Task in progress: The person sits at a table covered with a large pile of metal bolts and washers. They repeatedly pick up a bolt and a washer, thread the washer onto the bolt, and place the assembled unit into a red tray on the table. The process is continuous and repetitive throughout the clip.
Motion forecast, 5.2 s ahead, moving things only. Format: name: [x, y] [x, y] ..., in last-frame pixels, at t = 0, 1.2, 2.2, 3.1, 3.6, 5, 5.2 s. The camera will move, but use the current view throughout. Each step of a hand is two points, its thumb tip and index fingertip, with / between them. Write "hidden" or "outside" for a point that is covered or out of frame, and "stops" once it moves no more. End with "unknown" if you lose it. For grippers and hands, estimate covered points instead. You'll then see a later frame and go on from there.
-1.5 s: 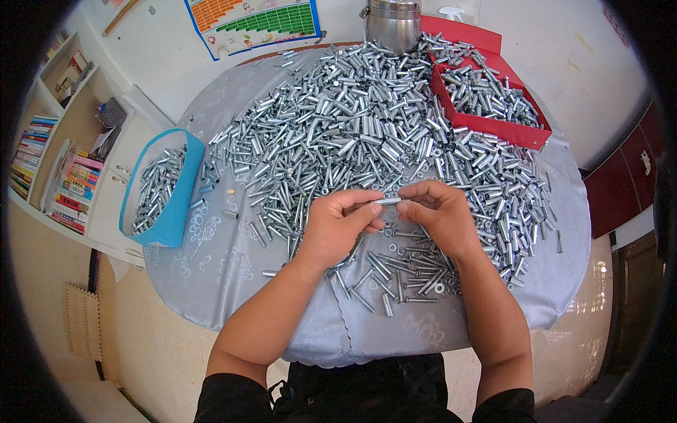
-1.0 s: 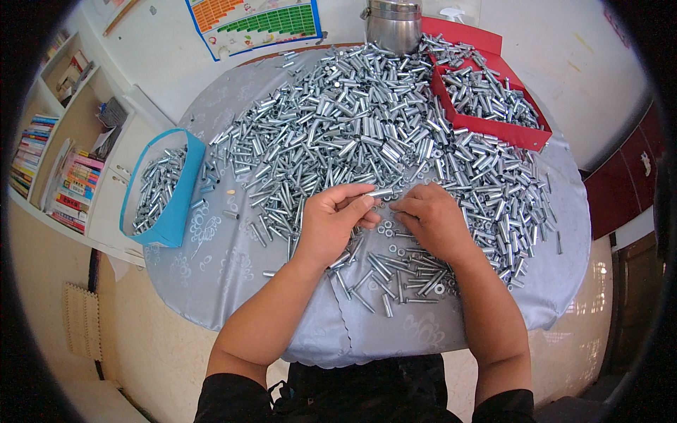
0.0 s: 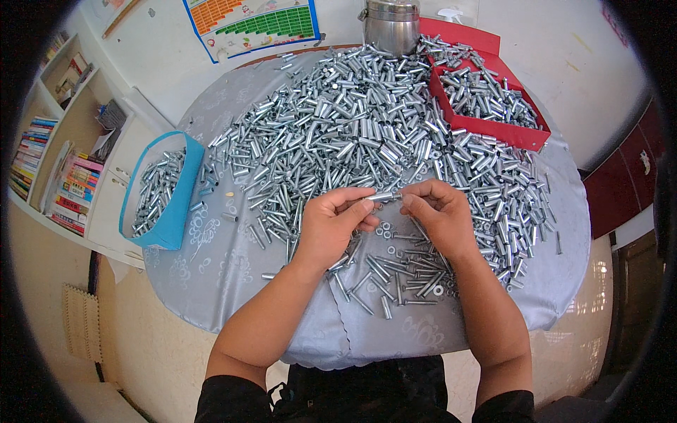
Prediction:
right hand: [405, 202]/[405, 197] [400, 225]/[396, 214] [403, 203]/[404, 197] [407, 206]/[406, 206] [404, 200]/[402, 202] [403, 201]/[402, 203] [402, 201]/[398, 198]

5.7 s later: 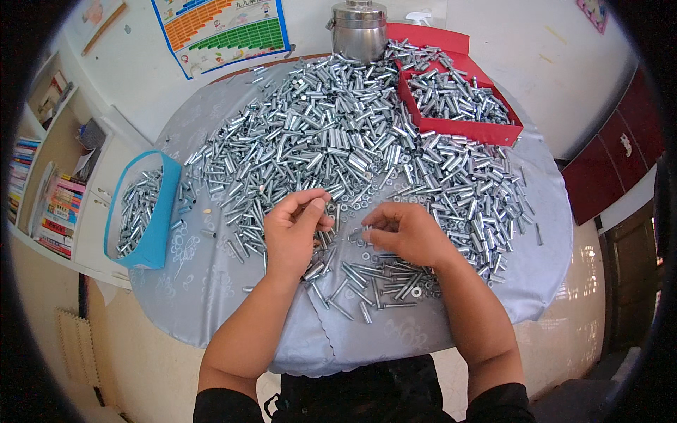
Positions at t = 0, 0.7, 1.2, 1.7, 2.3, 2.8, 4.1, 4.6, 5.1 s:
silver metal bolt: hidden hidden hidden hidden hidden hidden [335, 200] [349, 206] [355, 208]
silver metal sleeve: hidden hidden [406, 171] [408, 172] [407, 173] [407, 174] [399, 179] [373, 198] [366, 203]
left hand: [318, 201]/[323, 193] [301, 192]/[305, 184] [340, 237]/[329, 226] [332, 238]/[330, 230] [322, 225]/[315, 220] [307, 214]/[303, 211] [329, 207]/[327, 201] [339, 216]/[339, 206] [349, 220]/[349, 205]
right hand: [367, 235]/[367, 229] [423, 170]/[411, 165] [419, 173]/[409, 172] [425, 169]/[417, 170] [415, 174]/[409, 175] [414, 174]/[408, 177] [405, 179]/[400, 184] [387, 198]/[385, 192] [380, 208]/[378, 199]

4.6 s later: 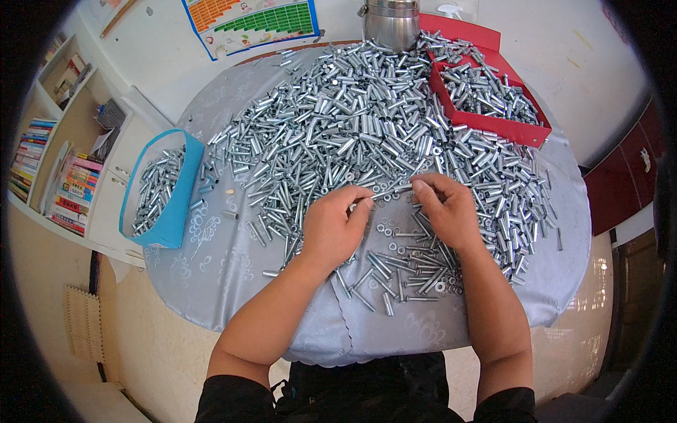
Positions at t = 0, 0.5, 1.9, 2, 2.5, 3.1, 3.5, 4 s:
silver metal bolt: [379, 195] [385, 197] [366, 183] [366, 183] [365, 183] [372, 188] [382, 194] [387, 197]
silver metal sleeve: [403, 188] [396, 193] [368, 183] [368, 183] [367, 182] [374, 187] [384, 194] [389, 195]
left hand: [368, 204]/[368, 194] [378, 209]/[379, 194] [355, 188]/[359, 179] [355, 188]/[359, 179] [354, 188]/[359, 179] [362, 196]/[366, 184] [372, 204]/[377, 191] [374, 205]/[380, 193]
right hand: [417, 189]/[415, 183] [410, 199]/[408, 190] [417, 211]/[416, 204] [416, 215]/[414, 208] [423, 217]/[423, 209] [419, 215]/[420, 208] [414, 197]/[416, 192] [409, 204]/[412, 199]

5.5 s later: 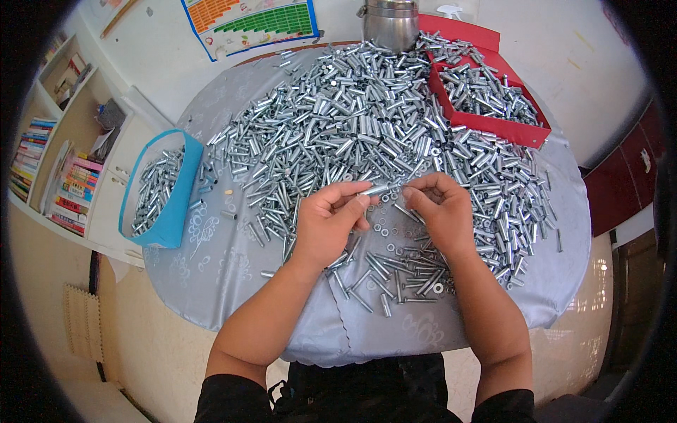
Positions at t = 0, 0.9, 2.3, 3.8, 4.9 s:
left hand: [364, 199]/[368, 185] [368, 204]/[373, 191] [369, 204]/[375, 193] [372, 207]/[377, 195] [367, 201]/[371, 189]
right hand: [407, 195]/[409, 191] [403, 198]/[401, 189] [406, 200]/[408, 196] [402, 201]/[401, 198] [399, 219]/[398, 205]

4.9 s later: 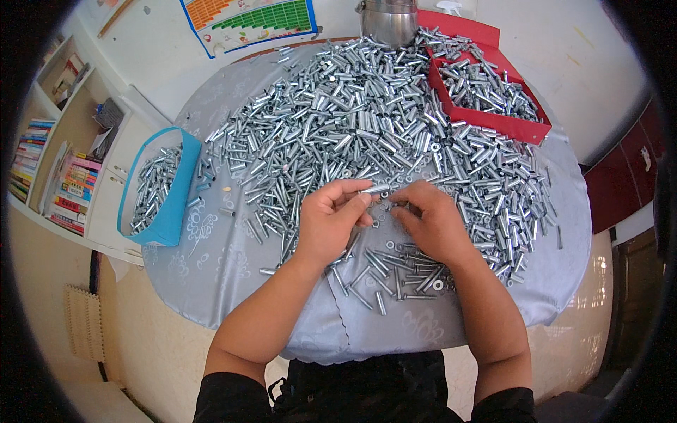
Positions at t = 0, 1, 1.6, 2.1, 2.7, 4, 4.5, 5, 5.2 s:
right hand: [399, 215]/[398, 201] [405, 196]/[404, 186] [403, 197]/[401, 187] [403, 192]/[404, 202] [405, 188]/[404, 193] [400, 196]/[402, 201] [399, 201]/[403, 202] stops

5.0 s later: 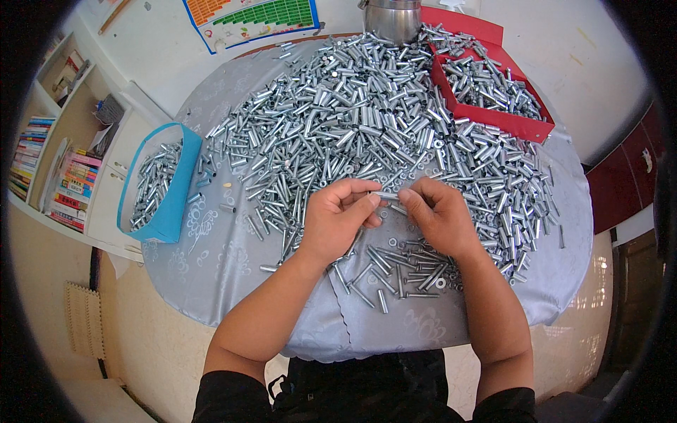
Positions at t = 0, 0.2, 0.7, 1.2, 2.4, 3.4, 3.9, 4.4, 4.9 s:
right hand: [401, 199]/[406, 201] [399, 198]/[404, 200] [397, 205]/[402, 202] [399, 201]/[399, 191] [407, 192]/[402, 179] [406, 193]/[400, 180] [404, 196]/[400, 181] [405, 195]/[398, 182] [403, 198]/[393, 186]

